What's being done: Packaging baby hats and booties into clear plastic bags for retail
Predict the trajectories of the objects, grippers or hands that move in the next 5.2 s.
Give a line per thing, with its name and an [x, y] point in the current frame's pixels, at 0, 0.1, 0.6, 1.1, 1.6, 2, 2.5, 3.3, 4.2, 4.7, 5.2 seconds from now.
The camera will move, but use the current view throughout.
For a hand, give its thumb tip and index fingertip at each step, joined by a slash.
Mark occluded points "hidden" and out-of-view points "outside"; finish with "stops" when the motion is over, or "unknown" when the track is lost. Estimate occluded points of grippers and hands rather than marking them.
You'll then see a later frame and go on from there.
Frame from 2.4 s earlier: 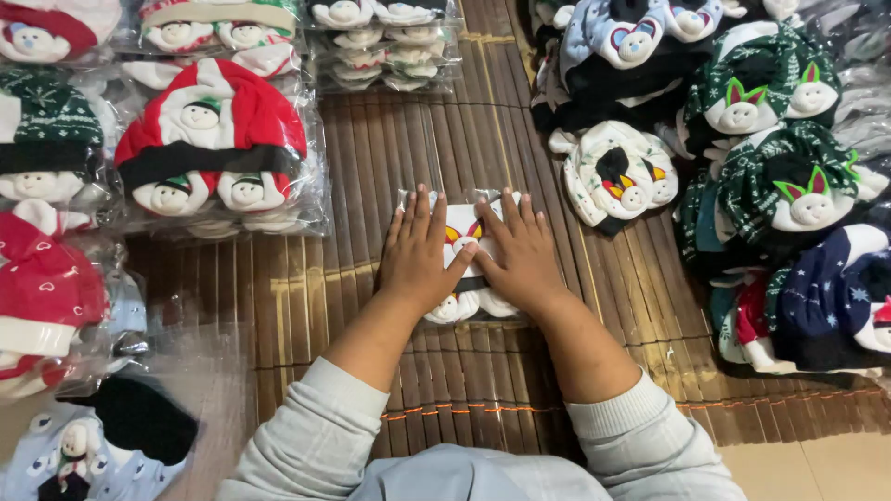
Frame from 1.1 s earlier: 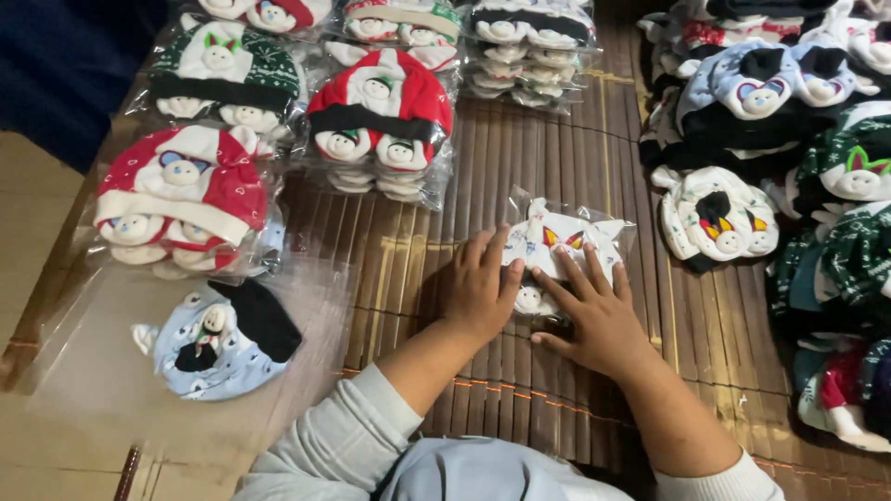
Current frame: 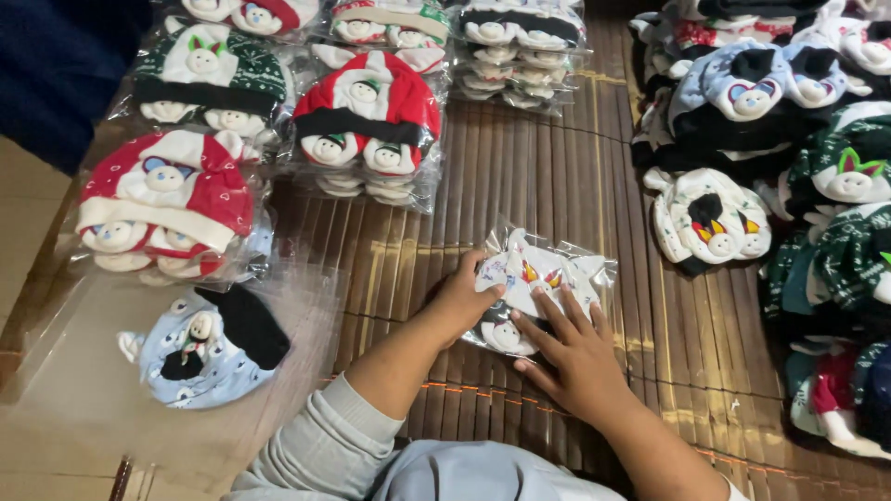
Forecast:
bagged white hat and booties set with blue print: [540, 292] [529, 292] [203, 213] [349, 309] [123, 185] [113, 176] [97, 170] [101, 178] [214, 168] stops
white baby hat with ears and black brim: [696, 206] [696, 206] [696, 206] [696, 206] [696, 206] [696, 206] [696, 206] [696, 206] [696, 206] [711, 199] [594, 240]
white baby bootie with animal face: [710, 230] [710, 230] [710, 230] [710, 230] [710, 230] [710, 230] [710, 230] [710, 230] [710, 230] [707, 218] [566, 245]
white baby bootie with animal face: [750, 231] [750, 231] [750, 231] [750, 231] [750, 231] [750, 231] [750, 231] [750, 231] [750, 231] [755, 225] [605, 266]
left hand: [497, 293]/[488, 256] [488, 290]/[482, 249] [136, 234]/[112, 167] [312, 303]/[320, 249] [47, 170]/[45, 113] [32, 172]/[22, 114] [167, 267]/[156, 195] [174, 288]/[153, 216] [242, 292]/[216, 228] [553, 323]/[584, 285] [543, 253]/[536, 213]
right hand: [518, 367]/[517, 314] [525, 369]/[524, 310] [550, 338]/[556, 295] [552, 336]/[554, 293] [554, 339]/[556, 298] [550, 340]/[552, 299] [551, 342]/[554, 300] [548, 342]/[550, 302] [662, 292]/[670, 240] [689, 252]/[689, 217] [549, 278]/[554, 248]

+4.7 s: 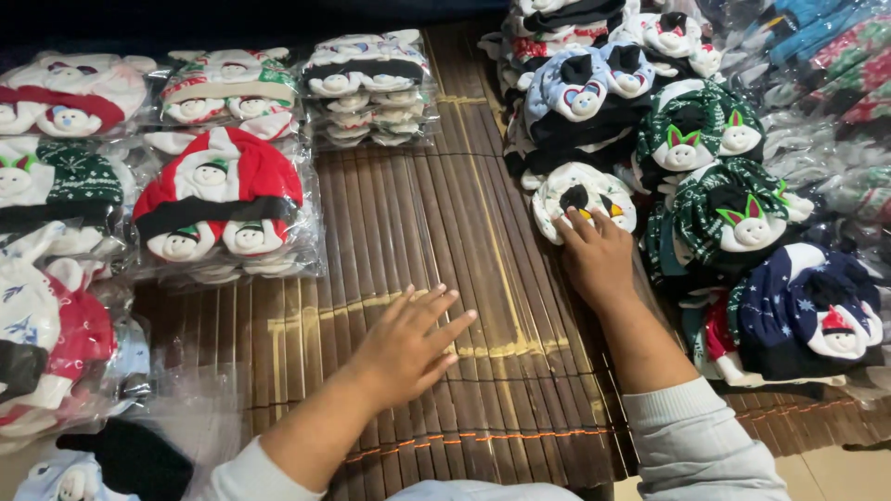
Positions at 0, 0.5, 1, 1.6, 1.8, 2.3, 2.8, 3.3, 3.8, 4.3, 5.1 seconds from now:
white baby hat with ears and black brim: [578, 192] [480, 260] [432, 279] [418, 298] [418, 298] [418, 298] [418, 298] [425, 296] [428, 296] [426, 299] [435, 299]
white baby bootie with animal face: [576, 212] [455, 272] [417, 306] [400, 315] [386, 300] [329, 305] [314, 318] stops
white baby bootie with animal face: [615, 209] [493, 284] [453, 323] [436, 321] [459, 301] [517, 283] [510, 292] stops
left hand: [453, 357]/[470, 313] [433, 287]/[417, 250] [385, 315]/[376, 274] [427, 350]/[421, 287] [396, 319]/[389, 272] [354, 349]/[368, 300] [375, 343]/[373, 296] [427, 312]/[417, 273] [423, 306]/[418, 264] [437, 340]/[427, 282] [380, 319]/[381, 287]
right hand: [566, 249]/[556, 218] [440, 313]/[436, 284] [441, 356]/[437, 299] [463, 346]/[436, 294] [485, 322]/[469, 276] [529, 324]/[515, 277] [475, 371]/[438, 319] [454, 350]/[432, 320] [455, 350]/[437, 327] [463, 342]/[448, 321] [514, 316]/[501, 289]

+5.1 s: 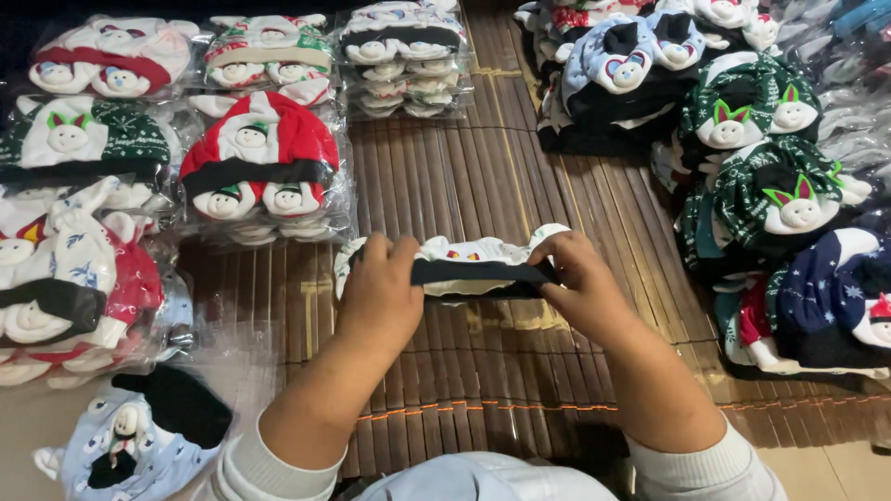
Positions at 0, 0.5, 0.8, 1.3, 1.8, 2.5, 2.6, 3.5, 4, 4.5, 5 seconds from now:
white baby hat with ears and black brim: [471, 262] [454, 237] [453, 270] [464, 267] [463, 263] [468, 254] [468, 253] [454, 255] [454, 260] [447, 262] [463, 259]
white baby bootie with animal face: [551, 242] [551, 242] [551, 242] [554, 254] [562, 245] [505, 290] [507, 290] [483, 300] [492, 304] stops
left hand: [410, 285]/[413, 254] [421, 254]/[432, 238] [434, 303]/[458, 279] [467, 297]/[476, 284] [463, 277]/[467, 262] [483, 272]/[489, 260] [484, 275]/[491, 262] [451, 287]/[474, 266] [446, 298]/[461, 270] [438, 303]/[458, 271] [468, 293]/[451, 265]
right hand: [543, 288]/[531, 261] [508, 290]/[496, 252] [505, 331]/[484, 288] [540, 308]/[530, 265] [582, 275]/[581, 255] [487, 316]/[480, 301] [485, 316]/[478, 300] [500, 312]/[487, 289] [508, 290]/[501, 284] [504, 298]/[492, 283] [370, 313]/[358, 277]

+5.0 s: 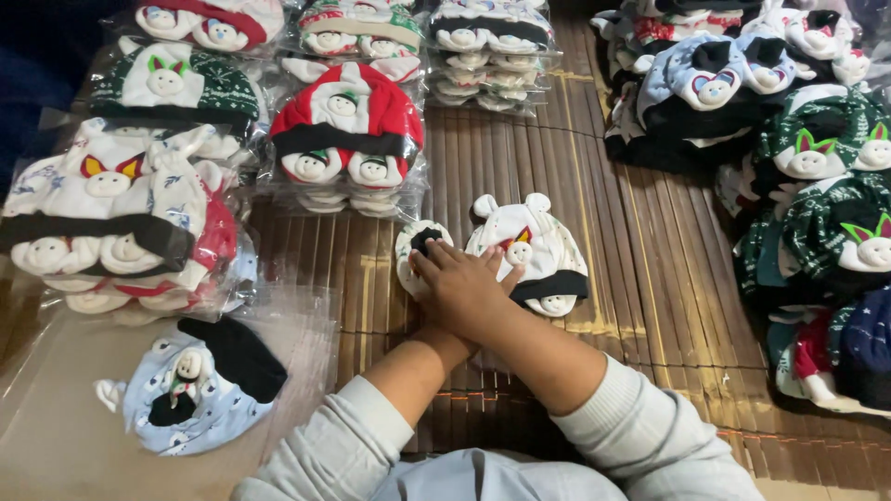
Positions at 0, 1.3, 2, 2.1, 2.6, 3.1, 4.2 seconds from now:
white baby bootie with animal face: [422, 253] [563, 252] [517, 276] [514, 272] [493, 278] [492, 277] [501, 292]
left hand: [518, 285]/[504, 255] [497, 284]/[497, 275] [482, 250]/[486, 240] [485, 247]/[487, 241] [464, 271]/[480, 256] [481, 267]/[493, 261] [472, 276]/[485, 259]
right hand: [427, 289]/[421, 251] [556, 283]/[549, 256] [509, 297]/[496, 271] [505, 297]/[492, 272] [495, 304]/[494, 273] [475, 308]/[485, 286] [560, 298]/[557, 279]

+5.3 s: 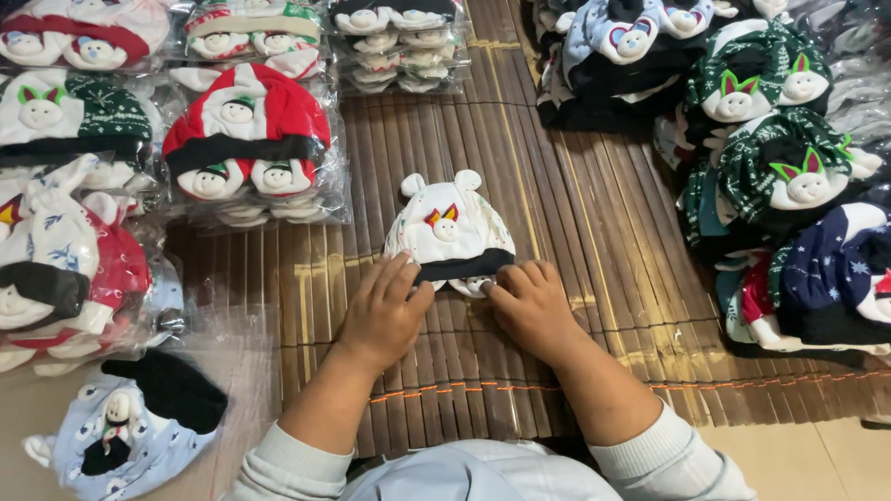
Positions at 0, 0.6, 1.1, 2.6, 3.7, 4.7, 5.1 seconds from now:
white baby hat with ears and black brim: [448, 231] [447, 237] [448, 232] [447, 227] [429, 253] stops
clear plastic bag: hidden hidden hidden hidden [164, 448] [185, 432] [297, 388]
left hand: [423, 292]/[423, 284] [413, 296]/[410, 296] [427, 273]/[428, 260] [441, 249]/[424, 209] [213, 461]/[191, 448] [220, 439]/[208, 406] [244, 422]/[221, 392]
right hand: [486, 293]/[485, 287] [491, 295]/[500, 290] [494, 286]/[498, 277] [463, 263]/[446, 231] [393, 324]/[372, 293] [276, 356]/[261, 375] [380, 299]/[364, 318]

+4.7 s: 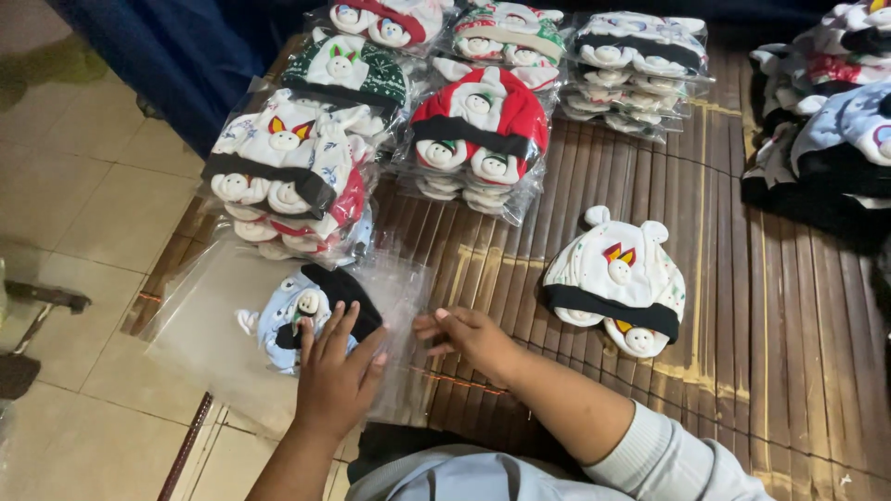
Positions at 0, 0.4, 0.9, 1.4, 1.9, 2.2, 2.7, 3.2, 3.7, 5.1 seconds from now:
white baby hat with ears and black brim: [617, 276] [617, 276] [634, 272] [629, 272] [705, 307] [738, 318] [737, 315] [735, 288] [741, 289] [802, 317]
white baby bootie with animal face: [576, 315] [576, 315] [576, 315] [573, 316] [668, 368] [697, 379] [692, 377] hidden hidden hidden
white baby bootie with animal face: [638, 337] [638, 337] [646, 341] [643, 338] [749, 372] [777, 385] [767, 379] hidden hidden hidden
clear plastic bag: [355, 341] [450, 345] [503, 336] [491, 337] [542, 348] [537, 338] [562, 311] [564, 298] [561, 298] [608, 275]
left hand: [384, 358]/[383, 328] [404, 354]/[397, 321] [504, 353]/[483, 303] [510, 367]/[472, 340] [576, 371]/[564, 337] [625, 373]/[594, 339] [641, 345]/[670, 313] [675, 332]/[693, 326] [683, 337]/[691, 312] [652, 363]/[650, 313]
right hand: [442, 312]/[421, 323] [544, 299]/[519, 311] [652, 305]/[649, 316] [660, 301]/[687, 308] [761, 326]/[770, 307] [782, 326]/[805, 319] [742, 333]/[800, 321] [722, 332]/[761, 292] [702, 346]/[726, 307] [786, 391]/[819, 341]

